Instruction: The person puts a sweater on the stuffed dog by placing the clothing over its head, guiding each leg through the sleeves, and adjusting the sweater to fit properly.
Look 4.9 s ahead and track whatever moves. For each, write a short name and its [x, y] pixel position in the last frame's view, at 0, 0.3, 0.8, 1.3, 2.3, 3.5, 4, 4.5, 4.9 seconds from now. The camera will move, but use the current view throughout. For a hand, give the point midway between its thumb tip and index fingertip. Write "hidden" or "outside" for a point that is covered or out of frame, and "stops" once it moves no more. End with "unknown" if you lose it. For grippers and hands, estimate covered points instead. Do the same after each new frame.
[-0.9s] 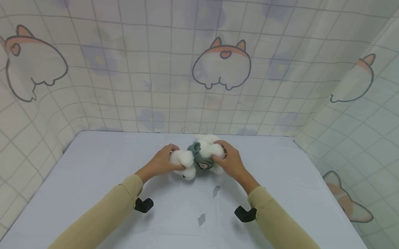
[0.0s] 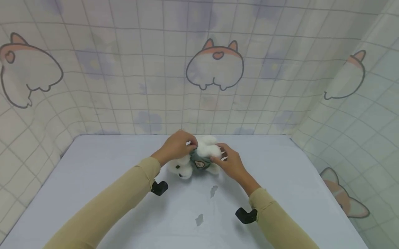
left hand: [196, 146] [191, 148] [194, 152] [198, 151] [200, 154] [199, 156] [199, 153] [195, 146] [197, 149]
right hand: [212, 151] [212, 151] [212, 152] [212, 152] [211, 161] [204, 152] [208, 159] [210, 164] [207, 160]

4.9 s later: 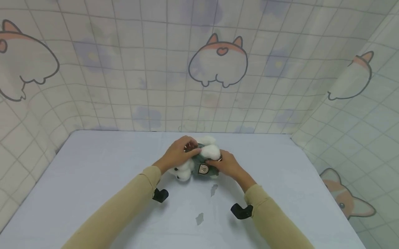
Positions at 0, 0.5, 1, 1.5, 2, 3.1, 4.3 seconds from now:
white stuffed dog: [196, 159] [197, 157] [195, 158] [195, 153] [188, 149] [190, 147] [189, 153]
green sweater with badge: [202, 164] [201, 158] [201, 158] [204, 155] [190, 158] [190, 147] [189, 146]
left hand: [198, 147] [188, 146] [184, 158] [182, 148] [180, 121] [185, 142] [184, 146]
right hand: [208, 158] [212, 145] [206, 144] [210, 143] [204, 151] [201, 145] [195, 152]

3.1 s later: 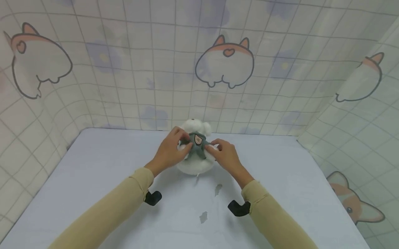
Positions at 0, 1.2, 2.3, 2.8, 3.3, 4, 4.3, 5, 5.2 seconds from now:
white stuffed dog: [196, 147] [194, 152] [194, 157] [192, 157] [187, 157] [183, 157] [183, 156] [196, 149] [200, 149]
green sweater with badge: [196, 146] [194, 145] [194, 149] [192, 152] [184, 152] [188, 150] [185, 150] [194, 144] [199, 145]
left hand: [191, 142] [189, 145] [187, 149] [189, 152] [187, 147] [181, 150] [176, 150] [180, 143] [185, 144]
right hand: [207, 145] [200, 151] [203, 152] [201, 153] [193, 148] [195, 145] [196, 152] [197, 149] [201, 150]

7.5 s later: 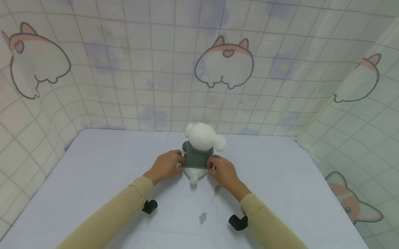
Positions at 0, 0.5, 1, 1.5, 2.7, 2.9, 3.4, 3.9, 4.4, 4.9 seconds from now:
white stuffed dog: [198, 151] [199, 151] [200, 149] [199, 150] [208, 146] [211, 148] [211, 146] [211, 149] [205, 139] [207, 143]
green sweater with badge: [197, 157] [197, 158] [198, 154] [197, 158] [205, 152] [208, 153] [209, 150] [208, 155] [201, 146] [205, 151]
left hand: [183, 166] [184, 166] [190, 166] [188, 170] [198, 150] [200, 152] [198, 146] [203, 153] [198, 146] [198, 149]
right hand: [209, 166] [207, 169] [204, 167] [203, 172] [207, 150] [211, 151] [215, 150] [215, 152] [213, 144] [209, 147]

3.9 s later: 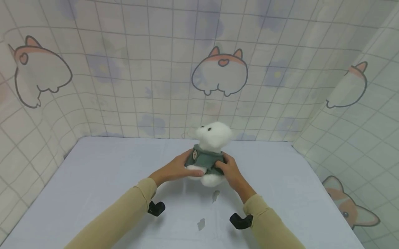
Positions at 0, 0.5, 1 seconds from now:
white stuffed dog: [208, 154] [202, 144] [205, 148]
green sweater with badge: [205, 160] [199, 151] [202, 156]
left hand: [201, 158] [195, 151] [195, 154]

